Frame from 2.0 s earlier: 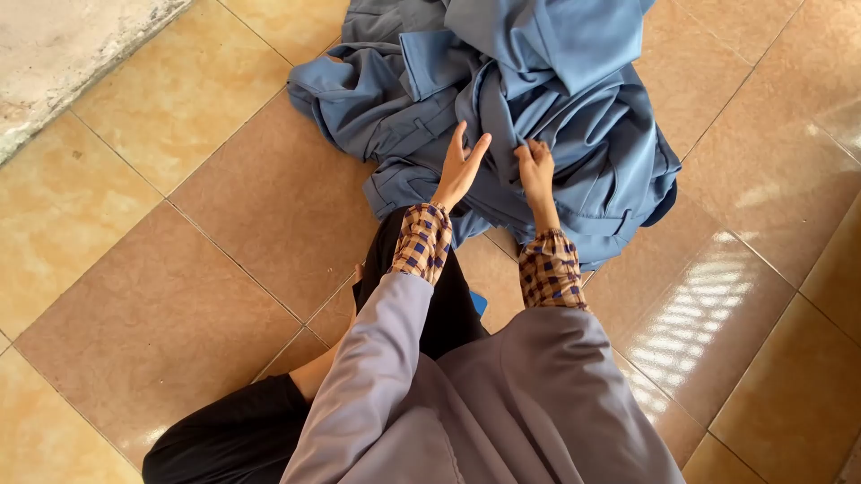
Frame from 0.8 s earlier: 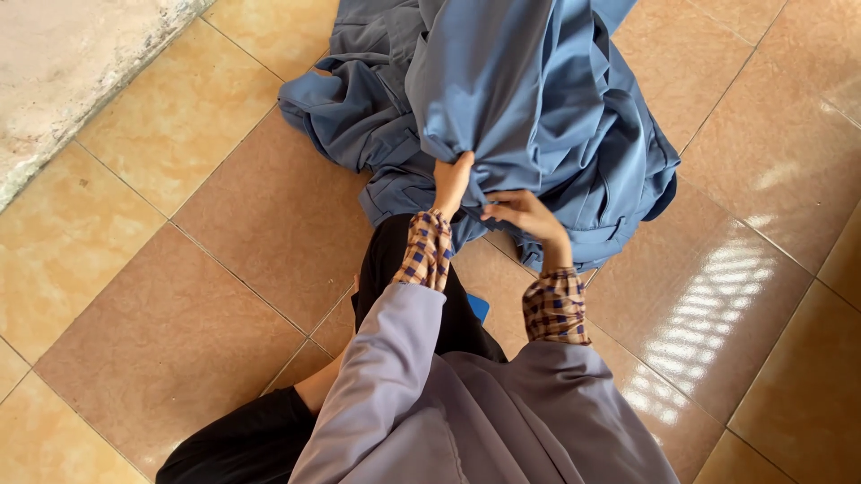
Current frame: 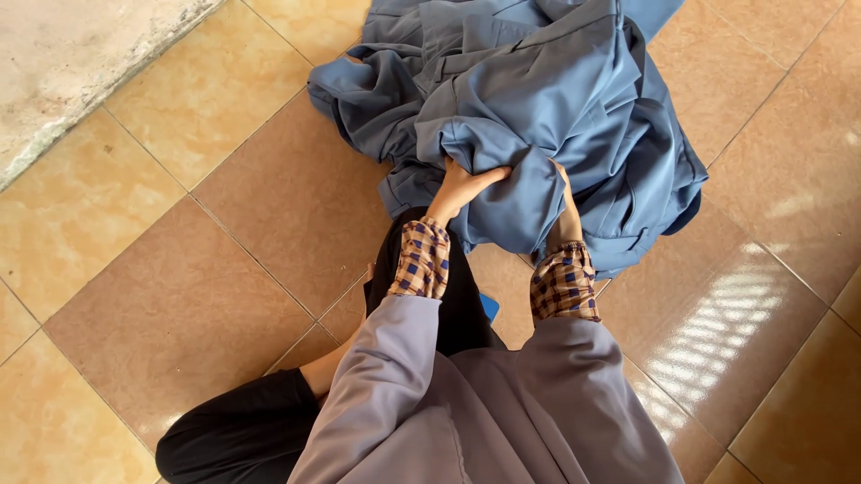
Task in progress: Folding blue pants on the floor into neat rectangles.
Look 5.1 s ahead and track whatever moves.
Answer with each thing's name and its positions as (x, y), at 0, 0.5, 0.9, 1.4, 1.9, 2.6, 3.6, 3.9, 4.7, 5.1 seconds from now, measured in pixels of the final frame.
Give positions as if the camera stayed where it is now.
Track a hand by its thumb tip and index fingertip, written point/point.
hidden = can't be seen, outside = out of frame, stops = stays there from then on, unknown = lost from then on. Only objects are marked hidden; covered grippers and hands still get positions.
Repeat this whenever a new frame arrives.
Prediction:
blue pants: (518, 134) (450, 131) (303, 179) (273, 248) (252, 249) (272, 266) (267, 280) (300, 269) (285, 286) (276, 246)
left hand: (512, 168)/(468, 141) (421, 152)/(388, 124) (294, 207)/(252, 205) (281, 296)/(254, 310) (296, 253)/(260, 253) (320, 301)/(300, 292) (250, 293)/(225, 279) (214, 324)/(185, 320) (233, 318)/(208, 300) (118, 349)/(88, 359)
right hand: (532, 148)/(540, 145) (442, 131)/(450, 123) (319, 151)/(324, 142) (327, 244)/(330, 236) (321, 230)/(329, 225) (323, 223)/(335, 208) (305, 281)/(273, 261) (351, 186)/(354, 165) (279, 235)/(274, 227) (250, 165)/(248, 148)

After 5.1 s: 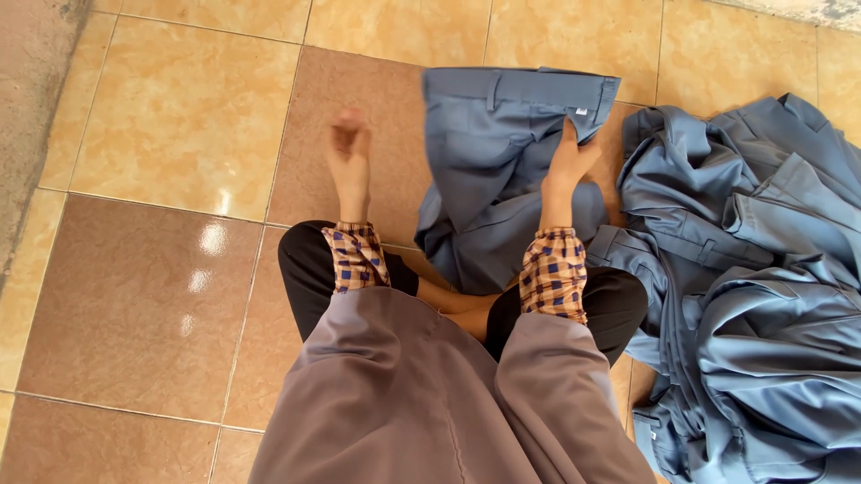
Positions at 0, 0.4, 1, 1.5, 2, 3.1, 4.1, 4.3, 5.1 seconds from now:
blue pants: (500, 181) (502, 204) (489, 203) (494, 190) (506, 206) (468, 197) (457, 196) (457, 195) (506, 107)
left hand: (370, 126)/(346, 109) (459, 155)/(448, 140) (449, 151)/(433, 151) (394, 151)/(378, 145) (448, 141)/(448, 151) (404, 145)/(419, 117) (389, 146)/(408, 115) (399, 155)/(415, 127) (334, 130)/(339, 110)
right hand: (568, 120)/(581, 109) (439, 183)/(451, 156) (477, 156)/(488, 154) (593, 114)/(587, 148) (446, 160)/(453, 152) (495, 162)/(511, 160) (484, 206)/(478, 157) (481, 200)/(487, 171) (606, 145)/(596, 160)

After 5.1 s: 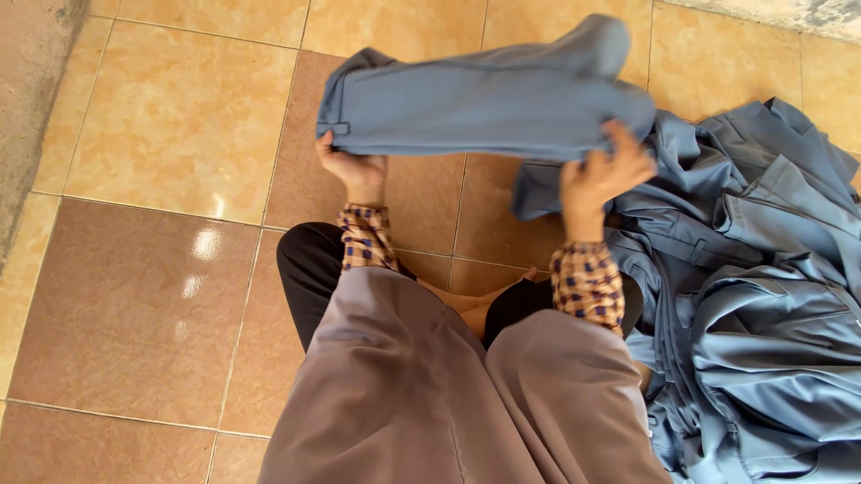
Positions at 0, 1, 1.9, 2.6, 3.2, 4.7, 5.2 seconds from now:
blue pants: (498, 108) (477, 150) (456, 162) (441, 153) (445, 168) (417, 138) (419, 138)
left hand: (328, 130)/(333, 111) (459, 189)/(478, 165) (407, 158)/(423, 132) (370, 136)/(385, 112) (389, 172)/(377, 154) (457, 229)/(452, 192) (397, 187)/(393, 175)
right hand: (595, 143)/(585, 158) (486, 196)/(488, 188) (474, 205)/(502, 185) (494, 192)/(540, 166) (584, 175)/(581, 180) (510, 214)/(514, 203) (516, 215)/(512, 205)

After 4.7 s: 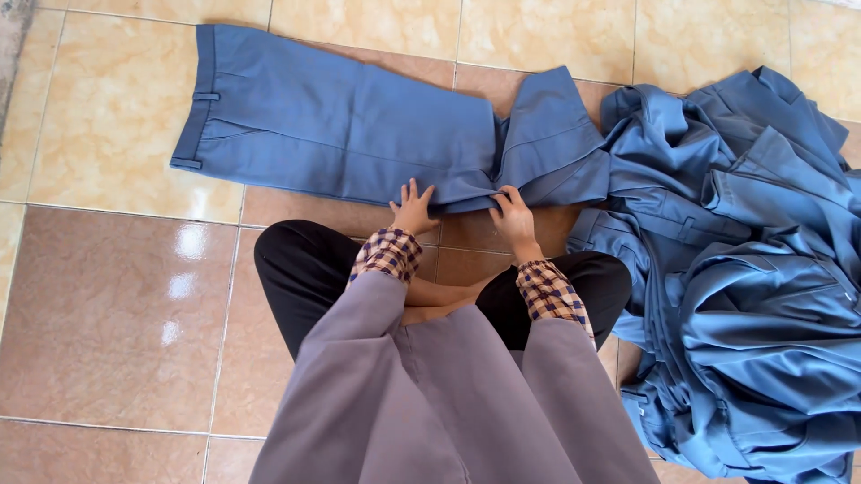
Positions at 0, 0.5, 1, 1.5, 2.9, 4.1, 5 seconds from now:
blue pants: (390, 134) (392, 135) (389, 139) (367, 146) (358, 156) (361, 142) (383, 149)
left hand: (438, 225)/(432, 187) (374, 186)/(370, 174) (385, 193)/(385, 185) (362, 158)/(362, 149) (335, 174)/(323, 167) (295, 182)/(304, 164) (329, 205)/(325, 179)
right hand: (491, 209)/(494, 197) (497, 209)/(492, 199) (496, 204)/(492, 200) (498, 206)/(493, 200) (531, 208)/(537, 189) (535, 206)/(539, 200) (601, 145)/(585, 136)

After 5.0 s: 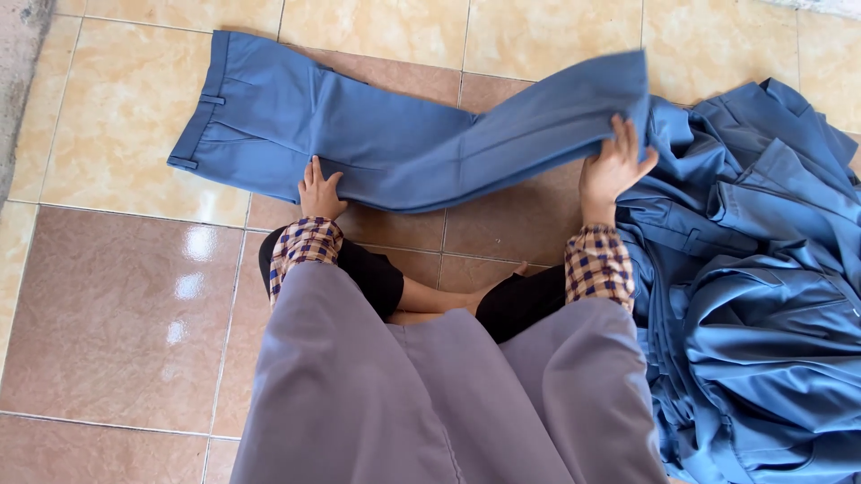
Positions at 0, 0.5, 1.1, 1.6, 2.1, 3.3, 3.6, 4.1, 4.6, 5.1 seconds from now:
blue pants: (397, 145) (393, 147) (349, 145) (344, 149) (355, 153) (355, 155) (357, 154) (388, 163) (365, 166) (344, 164)
left hand: (341, 200)/(339, 174) (395, 209)/(374, 189) (337, 191)/(298, 170) (375, 194)/(361, 167) (392, 211)/(379, 175) (391, 201)/(362, 168) (392, 204)/(366, 169) (431, 218)/(406, 179) (489, 200)/(484, 197) (459, 205)/(448, 192)
right hand: (614, 144)/(598, 135) (568, 224)/(565, 222) (534, 214)/(529, 209) (543, 211)/(541, 210) (540, 204)/(544, 201) (560, 203)/(581, 203) (567, 200)/(582, 198) (593, 206)/(608, 201) (511, 211)/(520, 192) (488, 204)/(489, 196)

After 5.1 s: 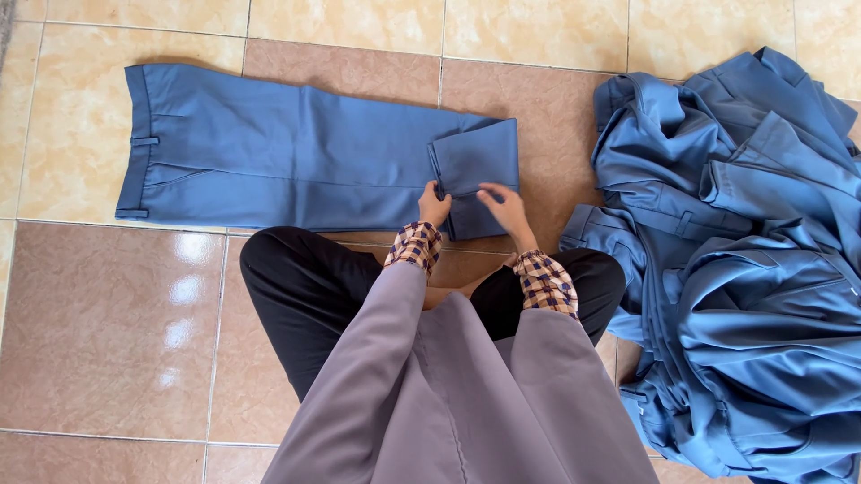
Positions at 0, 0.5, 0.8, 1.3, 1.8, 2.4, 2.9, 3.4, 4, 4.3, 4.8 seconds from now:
blue pants: (330, 157) (328, 157) (316, 155) (298, 152) (332, 154) (445, 165) (439, 160) (417, 161) (404, 164) (389, 163) (366, 158)
left hand: (449, 195)/(438, 181) (420, 178)/(410, 170) (367, 172)/(364, 150) (318, 177)/(314, 162) (359, 191)/(349, 163) (371, 189)/(342, 163) (371, 188)/(344, 162) (473, 176)/(468, 178) (443, 168)/(435, 157) (369, 159)/(362, 151) (289, 163)/(277, 157)
right hand: (478, 192)/(478, 184) (494, 195)/(498, 191) (489, 202)/(495, 191) (450, 190)/(462, 187) (488, 187)/(497, 180) (614, 181)/(618, 172) (565, 170)/(577, 162) (504, 191)/(513, 186) (504, 199)/(519, 190) (482, 205)/(495, 192) (447, 192)/(458, 182)

